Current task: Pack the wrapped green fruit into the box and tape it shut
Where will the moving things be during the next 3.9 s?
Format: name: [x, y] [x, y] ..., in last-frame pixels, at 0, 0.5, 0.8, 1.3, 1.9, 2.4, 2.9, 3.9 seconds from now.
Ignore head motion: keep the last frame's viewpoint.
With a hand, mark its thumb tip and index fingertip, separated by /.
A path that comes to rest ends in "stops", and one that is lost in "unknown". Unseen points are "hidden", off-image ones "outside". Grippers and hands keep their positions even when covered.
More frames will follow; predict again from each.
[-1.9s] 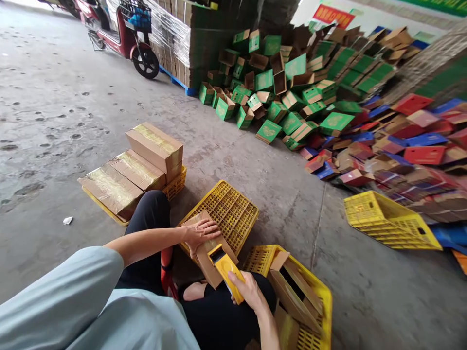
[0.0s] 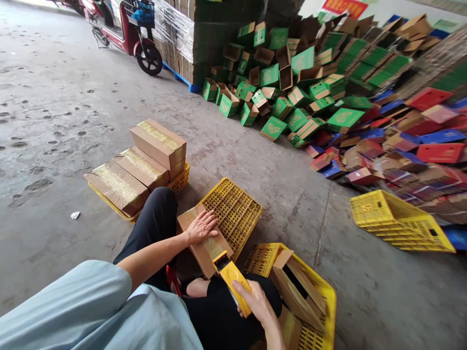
brown cardboard box: [204, 239] [202, 238] [201, 228] stops
yellow tape dispenser: [233, 283] [230, 284] [222, 271] [221, 272] [225, 281] [226, 290] [228, 299] [228, 293]
left hand: [217, 232]/[219, 219] [222, 243]/[226, 229] [220, 233]/[224, 222] [219, 238]/[225, 224] [221, 245]/[225, 228] [220, 246]/[226, 233] [220, 249]/[226, 232] [206, 255]/[215, 230]
right hand: [233, 279]/[237, 290] [229, 279]/[232, 291] [222, 267]/[221, 280] [222, 271]/[220, 283] [223, 275]/[222, 287] [225, 287]/[224, 301] [227, 294]/[226, 306] [228, 283]/[227, 297]

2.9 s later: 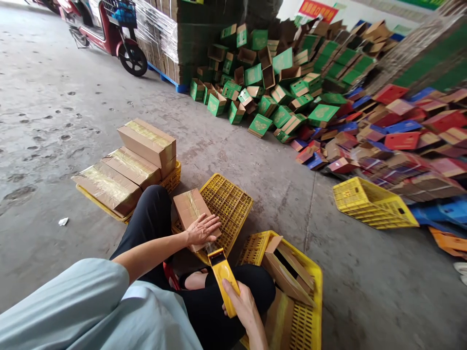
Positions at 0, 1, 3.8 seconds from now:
left hand: [216, 239]/[221, 223] [202, 246]/[209, 222] unknown

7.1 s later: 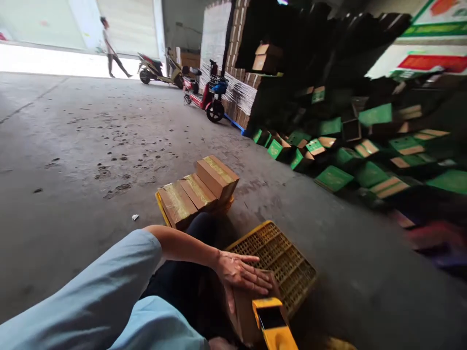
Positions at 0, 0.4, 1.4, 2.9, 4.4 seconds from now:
brown cardboard box: [250, 299] [251, 300] [260, 304] [234, 284] [238, 292]
yellow tape dispenser: hidden outside outside [241, 269] [254, 300]
left hand: [235, 308]/[264, 293] [234, 307]/[263, 297] [242, 340]/[274, 335] [241, 240]/[246, 244] [233, 291]/[248, 270]

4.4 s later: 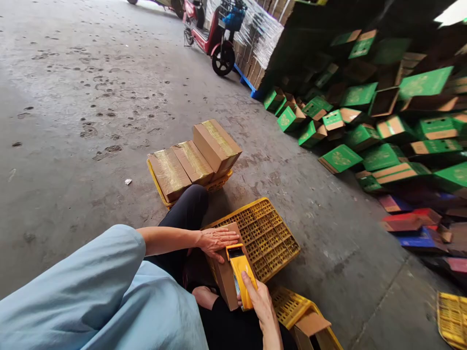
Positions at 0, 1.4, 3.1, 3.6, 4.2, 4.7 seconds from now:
brown cardboard box: [228, 262] [229, 265] [237, 268] [238, 271] [239, 268] [238, 258]
yellow tape dispenser: [242, 274] [245, 301] hidden [254, 346] [244, 327] [237, 313]
left hand: [223, 261]/[240, 244] [219, 285]/[241, 263] [222, 296]/[251, 288] [220, 315]/[253, 306] [228, 321]/[257, 305] [216, 285]/[244, 284]
right hand: [241, 270]/[240, 286] [243, 299]/[242, 314] unknown

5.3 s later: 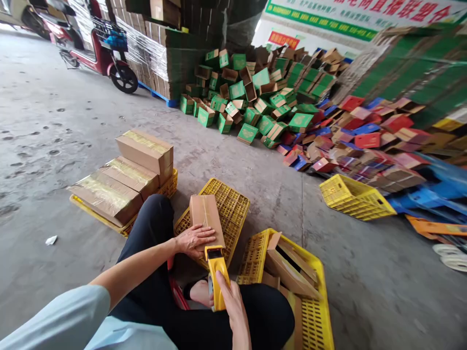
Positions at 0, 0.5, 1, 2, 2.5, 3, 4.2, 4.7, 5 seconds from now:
brown cardboard box: [207, 223] [207, 223] [208, 225] [209, 226] [217, 238] [209, 251] [202, 244] [210, 238] [209, 239]
yellow tape dispenser: [217, 276] [216, 279] [216, 293] [216, 280] [221, 268] [228, 254] [228, 237] [233, 226] [229, 227]
left hand: [203, 256]/[215, 238] [205, 257]/[217, 248] [204, 258]/[216, 250] [196, 197]/[193, 195] [201, 203]/[201, 213] [200, 213]/[207, 212] [204, 226]/[215, 210] [209, 227]/[212, 208] [207, 230]/[211, 210]
right hand: [217, 265]/[211, 279] [218, 272]/[209, 285] [219, 286]/[209, 301] [214, 274]/[209, 284] unknown

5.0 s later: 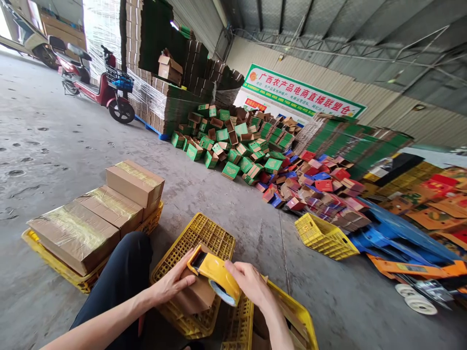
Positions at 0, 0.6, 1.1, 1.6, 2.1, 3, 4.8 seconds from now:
brown cardboard box: [194, 290] [195, 289] [200, 280] [200, 274] [201, 275] [208, 273] [205, 279]
yellow tape dispenser: [217, 274] [221, 281] [224, 280] [227, 285] [230, 286] [237, 296] hidden
left hand: [193, 278]/[197, 252] [195, 295]/[208, 242] [193, 293]/[207, 242] [199, 286]/[209, 242] [192, 294]/[206, 266] [202, 305]/[217, 271] [210, 324]/[225, 280]
right hand: [226, 263]/[232, 282] [217, 266]/[223, 282] [220, 267]/[224, 285] [224, 276]/[231, 295] [227, 278]/[234, 295] [235, 288]/[241, 307] unknown

